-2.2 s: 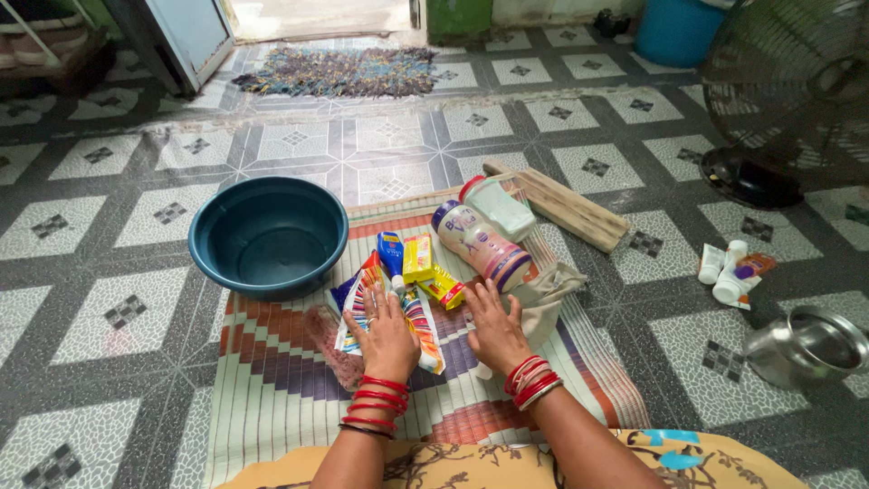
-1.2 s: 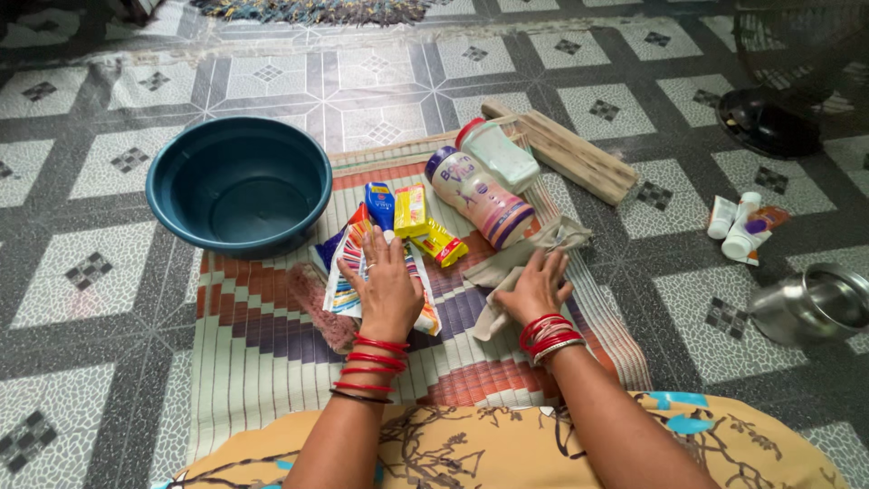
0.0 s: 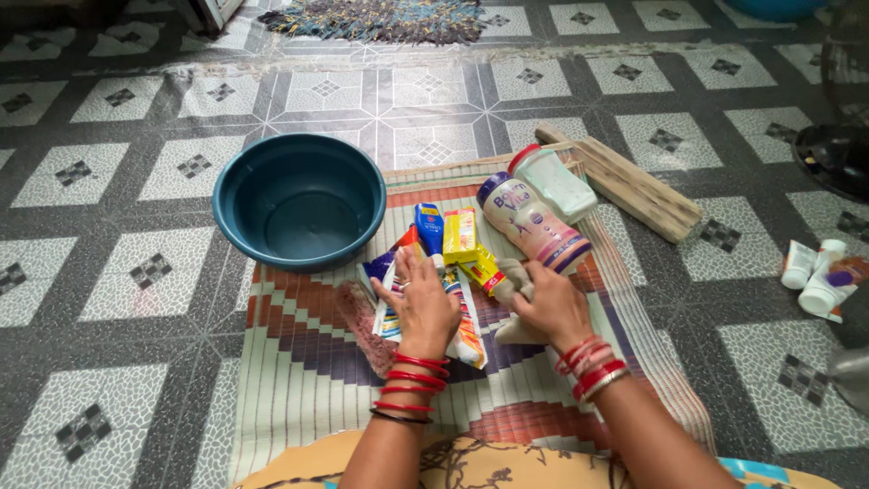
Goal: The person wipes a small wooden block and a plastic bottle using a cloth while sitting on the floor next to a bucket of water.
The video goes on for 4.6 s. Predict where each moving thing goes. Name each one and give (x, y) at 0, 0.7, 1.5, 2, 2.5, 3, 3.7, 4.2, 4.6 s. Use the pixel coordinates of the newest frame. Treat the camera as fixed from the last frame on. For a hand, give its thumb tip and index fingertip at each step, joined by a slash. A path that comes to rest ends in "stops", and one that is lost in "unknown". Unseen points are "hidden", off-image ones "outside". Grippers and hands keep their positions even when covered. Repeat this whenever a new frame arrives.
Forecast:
beige cloth: (517, 299) (460, 265) (437, 264) (431, 263) (484, 267) (517, 296) (496, 287) (497, 312) (494, 302)
blue bottle with white cap: (430, 232) (430, 232) (430, 232) (421, 234) (460, 242) (466, 283) (464, 294) (445, 291) (436, 270)
left hand: (449, 295)/(425, 257) (450, 284)/(422, 246) (425, 277)/(396, 246) (415, 272)/(394, 237) (457, 279)/(440, 226) (474, 263)/(478, 248) (460, 258)/(460, 231) (429, 256)/(445, 229) (449, 259)/(445, 260)
right hand: (516, 295)/(526, 275) (454, 268)/(449, 235) (432, 261)/(447, 253) (427, 271)/(442, 259) (477, 234)/(498, 235) (548, 281)/(537, 257) (495, 291)/(499, 272) (480, 298)/(475, 275) (460, 309)/(473, 276)

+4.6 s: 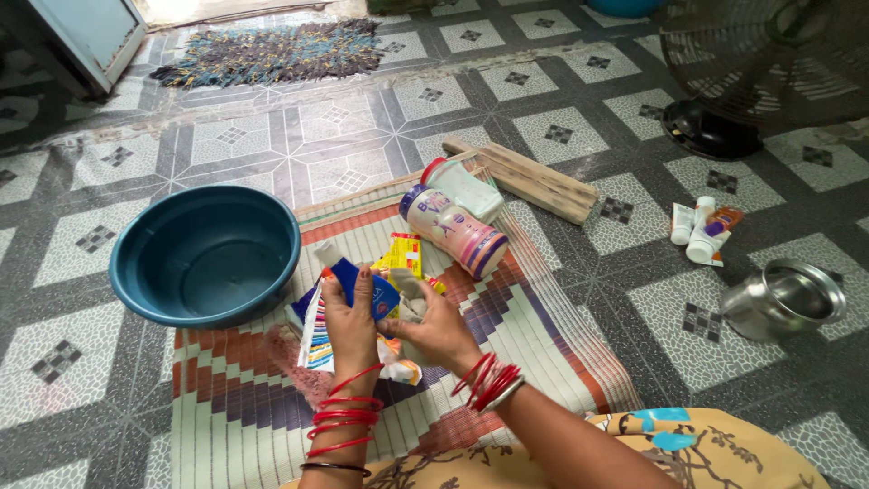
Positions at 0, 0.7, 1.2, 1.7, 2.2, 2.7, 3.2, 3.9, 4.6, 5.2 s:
beige cloth: (410, 306) (411, 279) (411, 282) (430, 340) (420, 277) (419, 281) (421, 346) (463, 281) (420, 272) (410, 272)
blue bottle with white cap: (361, 287) (387, 285) (386, 291) (388, 297) (394, 291) (399, 303) (371, 295) (438, 311) (394, 292) (384, 289)
left hand: (362, 273)/(362, 275) (399, 278)/(398, 266) (387, 281)/(392, 261) (361, 269)/(383, 251) (395, 275)/(394, 276) (391, 277)/(401, 277) (364, 274)/(366, 261) (449, 324)/(446, 287) (392, 276)/(367, 243) (385, 275)/(389, 270)
right hand: (381, 319)/(393, 285) (415, 289)/(412, 272) (408, 293)/(411, 271) (398, 316)/(392, 293) (421, 266)/(418, 257) (423, 288)/(416, 275) (390, 338)/(386, 305) (455, 258)/(447, 258) (410, 280)/(406, 250) (405, 309)/(404, 263)

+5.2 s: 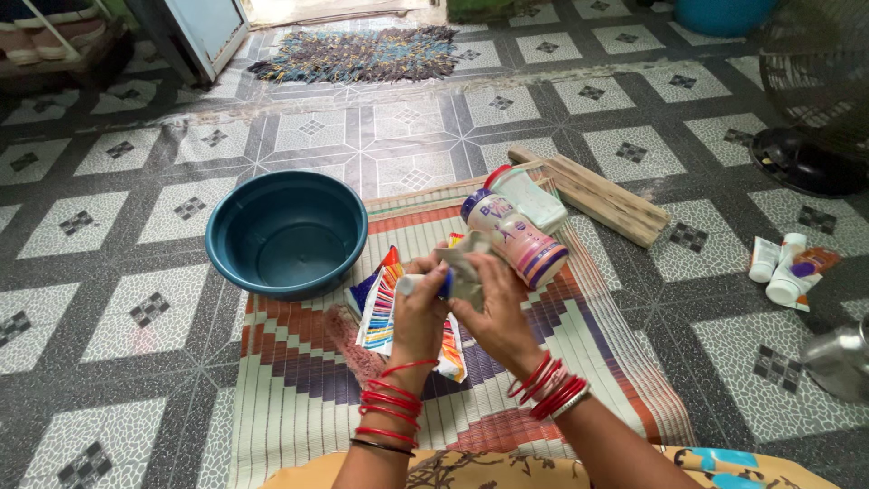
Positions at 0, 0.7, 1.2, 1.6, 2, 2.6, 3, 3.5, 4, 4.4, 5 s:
beige cloth: (464, 269) (444, 260) (468, 286) (450, 289) (457, 285) (491, 334) (486, 274) (464, 287) (475, 310) (479, 267) (455, 262)
blue bottle with white cap: (437, 283) (424, 288) (417, 285) (426, 285) (434, 286) (434, 290) (473, 311) (435, 272) (436, 289) (450, 280) (438, 283)
left hand: (440, 268)/(444, 264) (440, 275)/(440, 241) (402, 273)/(414, 267) (443, 290)/(441, 266) (453, 302)/(444, 283) (449, 284)/(445, 268) (499, 328)/(451, 265) (448, 273)/(438, 240) (414, 269)/(426, 254) (442, 267)/(437, 263) (450, 275)/(455, 267)
right hand: (456, 303)/(459, 260) (454, 290)/(449, 257) (451, 302)/(462, 266) (459, 284)/(443, 262) (463, 291)/(452, 273) (476, 290)/(472, 289) (473, 270)/(467, 263) (460, 274)/(446, 243) (459, 325)/(446, 294) (500, 257)/(490, 234) (467, 273)/(464, 253)

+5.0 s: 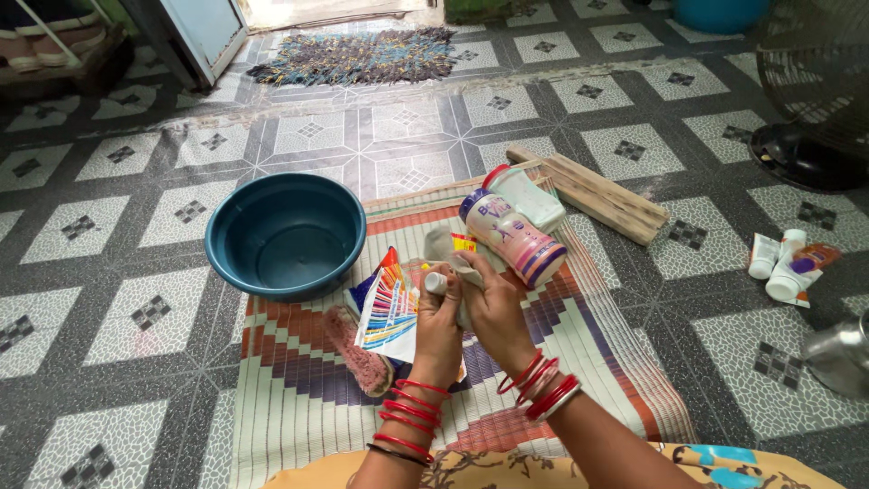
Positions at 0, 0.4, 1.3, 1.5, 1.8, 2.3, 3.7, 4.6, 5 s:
beige cloth: (456, 265) (504, 299) (500, 292) (473, 272) (502, 283) (498, 288) (480, 327) (449, 331) (452, 326)
blue bottle with white cap: (440, 285) (458, 283) (471, 284) (452, 281) (464, 279) (462, 283) (441, 295) (405, 297) (409, 290)
left hand: (451, 277)/(457, 269) (415, 271)/(435, 256) (467, 285)/(447, 264) (468, 286)/(451, 267) (460, 274)/(449, 260) (454, 278)/(446, 268) (425, 267)/(434, 252) (393, 265)/(385, 245) (392, 261)/(386, 245)
right hand: (469, 276)/(465, 256) (506, 270)/(490, 271) (505, 267)/(496, 262) (472, 285)/(472, 261) (500, 272)/(505, 251) (501, 273)/(487, 270) (464, 277)/(447, 292) (438, 304)/(429, 291) (428, 331)/(428, 300)

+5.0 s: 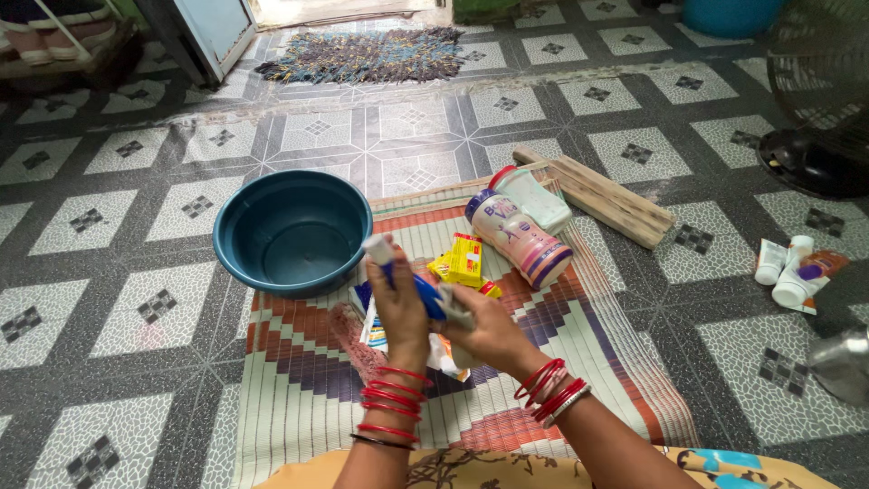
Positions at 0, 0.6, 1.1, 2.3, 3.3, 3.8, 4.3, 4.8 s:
beige cloth: (456, 323) (484, 271) (476, 278) (486, 267) (481, 286) (495, 294) (457, 310) (463, 297)
blue bottle with white cap: (414, 287) (447, 280) (444, 285) (466, 302) (455, 283) (458, 293) (428, 293) (438, 297)
left hand: (398, 258)/(391, 241) (442, 264)/(448, 252) (438, 273)/(451, 259) (478, 306)/(473, 276) (475, 301)/(446, 242) (463, 305)/(449, 244) (422, 265)/(430, 262) (436, 280)/(431, 287)
right hand: (432, 328)/(432, 298) (511, 258)/(483, 249) (472, 279)/(476, 265) (487, 256)/(495, 255) (481, 273)/(476, 253) (476, 302)/(466, 283) (453, 313)/(444, 278) (460, 291)/(455, 286)

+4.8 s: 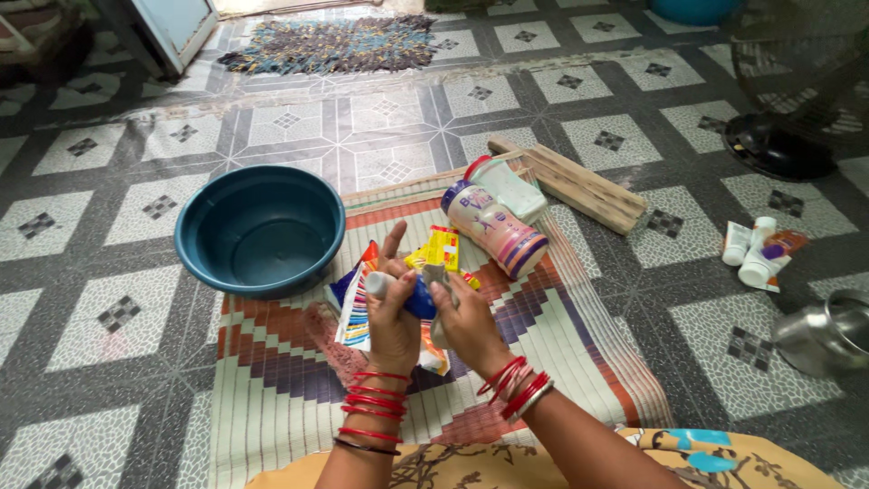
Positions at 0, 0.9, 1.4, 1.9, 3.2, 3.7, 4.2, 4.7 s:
beige cloth: (439, 292) (424, 290) (429, 282) (473, 282) (472, 325) (448, 269) (459, 278) (477, 280)
blue bottle with white cap: (411, 295) (399, 279) (404, 292) (436, 282) (453, 284) (429, 272) (433, 269) (420, 280)
left hand: (408, 278)/(404, 285) (395, 262)/(402, 246) (396, 264)/(408, 248) (429, 265)/(416, 239) (462, 292)/(461, 261) (423, 267)/(428, 248) (428, 263)/(428, 240) (414, 263)/(413, 250)
right hand: (435, 287)/(430, 281) (423, 286)/(409, 274) (417, 288)/(411, 271) (465, 265)/(471, 247) (481, 267)/(468, 275) (450, 273)/(448, 251) (461, 264)/(452, 261) (478, 248)/(469, 247)

